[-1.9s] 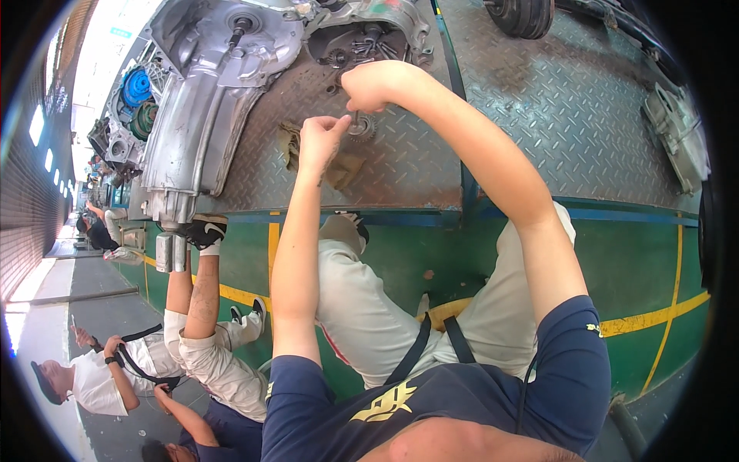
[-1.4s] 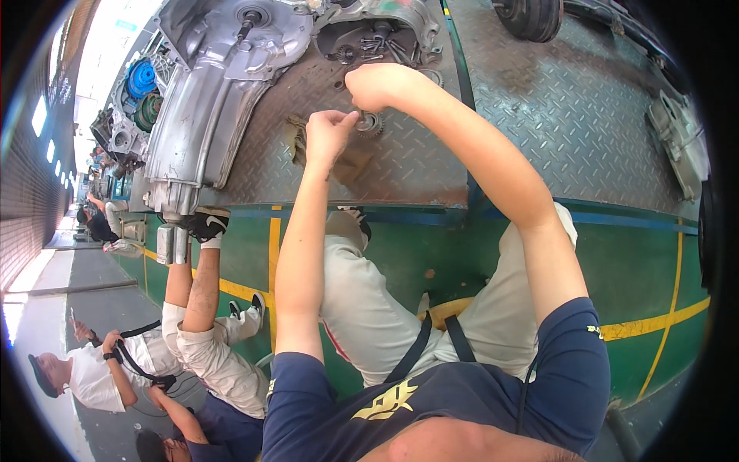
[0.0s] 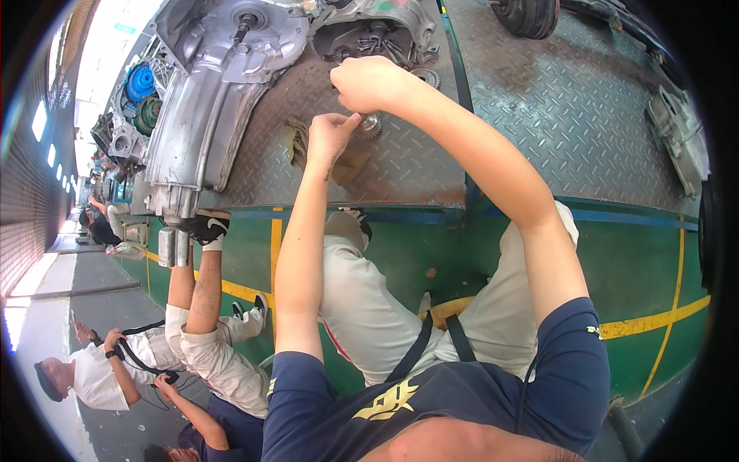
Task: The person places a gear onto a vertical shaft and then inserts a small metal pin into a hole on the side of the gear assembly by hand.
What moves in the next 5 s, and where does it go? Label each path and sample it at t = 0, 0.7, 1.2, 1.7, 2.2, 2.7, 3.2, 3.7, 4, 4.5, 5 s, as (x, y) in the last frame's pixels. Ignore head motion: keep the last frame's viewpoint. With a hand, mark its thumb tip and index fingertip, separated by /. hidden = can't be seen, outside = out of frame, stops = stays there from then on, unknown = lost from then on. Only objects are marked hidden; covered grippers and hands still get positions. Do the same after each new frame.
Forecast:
right hand: (349, 97)/(356, 93) (357, 98)/(361, 97) (349, 101)/(355, 99) (391, 97)/(386, 97) (402, 105)/(399, 101) (369, 91)/(367, 85) (348, 100)/(345, 92) (388, 98)/(383, 93) (391, 100)/(392, 99) (344, 106)/(356, 100) (355, 104)/(355, 100)

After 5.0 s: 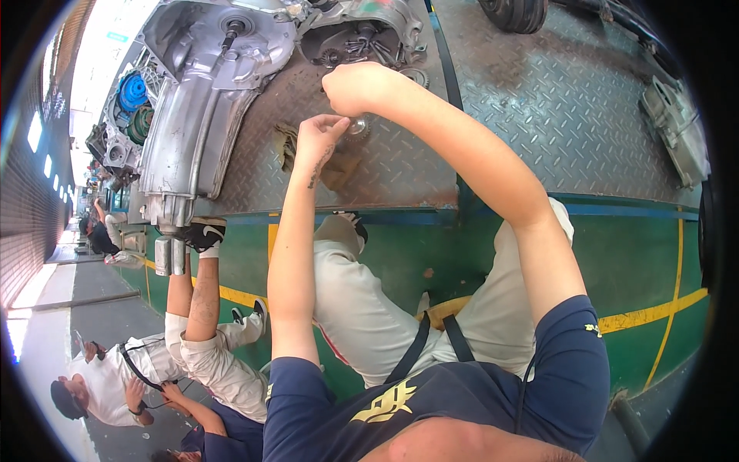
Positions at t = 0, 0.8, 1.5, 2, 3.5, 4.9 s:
metal engine valve (thin stem with disc head): (353, 121) (348, 119) (344, 118) (342, 115) (339, 109) (349, 116)
left hand: (347, 122)/(345, 124) (343, 126)/(339, 134) (343, 128)/(344, 118) (334, 124)/(338, 125) (337, 110)/(332, 104) (352, 126)/(349, 120)
right hand: (343, 107)/(344, 103) (322, 120)/(326, 116) (348, 107)/(349, 101) (359, 106)/(354, 107) (344, 104)/(320, 101) (337, 109)/(342, 106)

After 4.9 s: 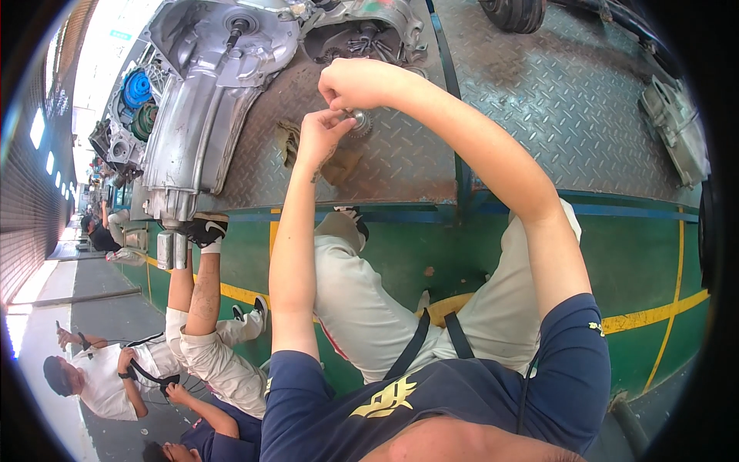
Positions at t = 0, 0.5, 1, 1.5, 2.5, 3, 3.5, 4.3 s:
metal engine valve (thin stem with disc head): (349, 114) (347, 111) (345, 108) (343, 106) (370, 110) hidden hidden hidden
right hand: (337, 107)/(342, 104) (335, 118)/(332, 114) (330, 101)/(327, 98) (336, 88)/(335, 90) (399, 103)/(389, 101) (360, 125)/(357, 122) (340, 126)/(341, 124) (325, 93)/(330, 88)

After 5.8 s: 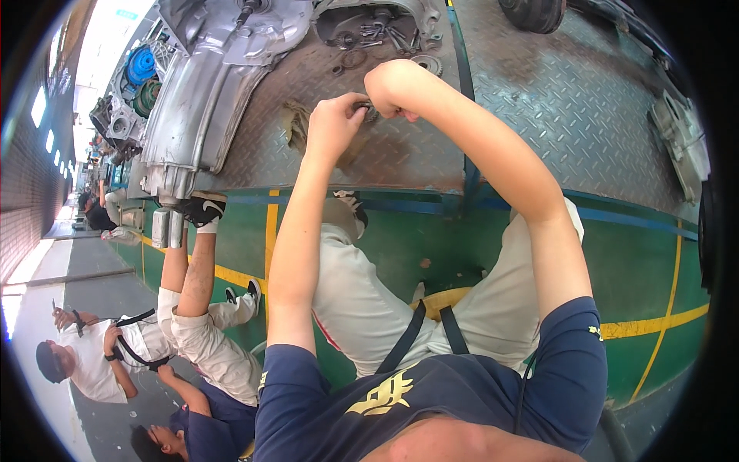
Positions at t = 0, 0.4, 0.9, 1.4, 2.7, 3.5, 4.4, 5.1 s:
left hand: (364, 112)/(364, 99) (353, 116)/(350, 96) (373, 113)/(365, 95) (381, 111)/(371, 97) (382, 109)/(371, 93) (386, 117)/(364, 116) (366, 115)/(364, 115) (368, 116)/(362, 114)
right hand: (405, 112)/(408, 114) (370, 101)/(368, 95) (346, 72)/(362, 67) (353, 88)/(366, 79) (464, 180)/(458, 181) (467, 271)/(461, 274) (462, 271)/(456, 274) (469, 266)/(462, 270)

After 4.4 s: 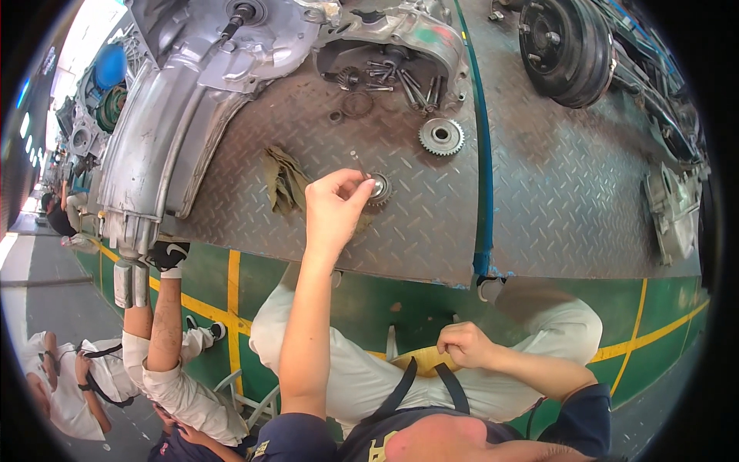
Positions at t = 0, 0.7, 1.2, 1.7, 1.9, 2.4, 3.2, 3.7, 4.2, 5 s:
right hand: (451, 344)/(445, 349) (458, 340)/(451, 344) (462, 335)/(455, 339) (465, 332)/(457, 335) (466, 332)/(457, 335) (467, 330)/(458, 334) stops

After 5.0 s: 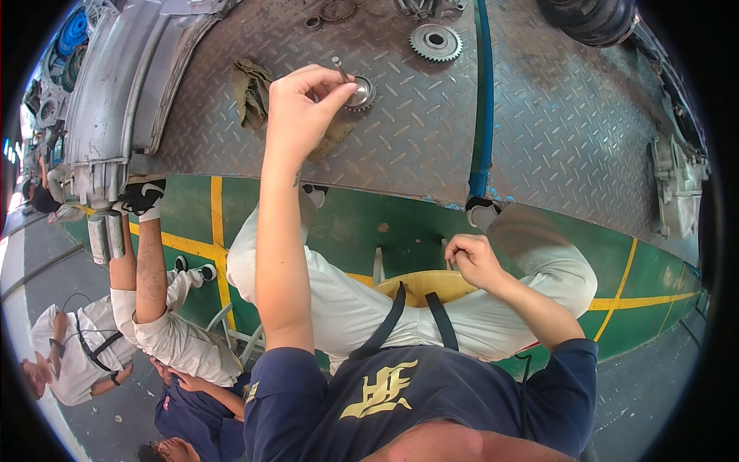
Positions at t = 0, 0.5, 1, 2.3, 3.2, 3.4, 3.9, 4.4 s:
metal engine valve (thin stem with disc head): (344, 75) (348, 72) (345, 75) (320, 94) (339, 76) stops
left hand: (348, 87)/(349, 86) (353, 87)/(350, 76) (353, 85)/(346, 83) (332, 93)/(337, 79) (352, 90)/(348, 84) (352, 90)/(347, 86) (353, 88)/(346, 80) (353, 80)/(351, 77)

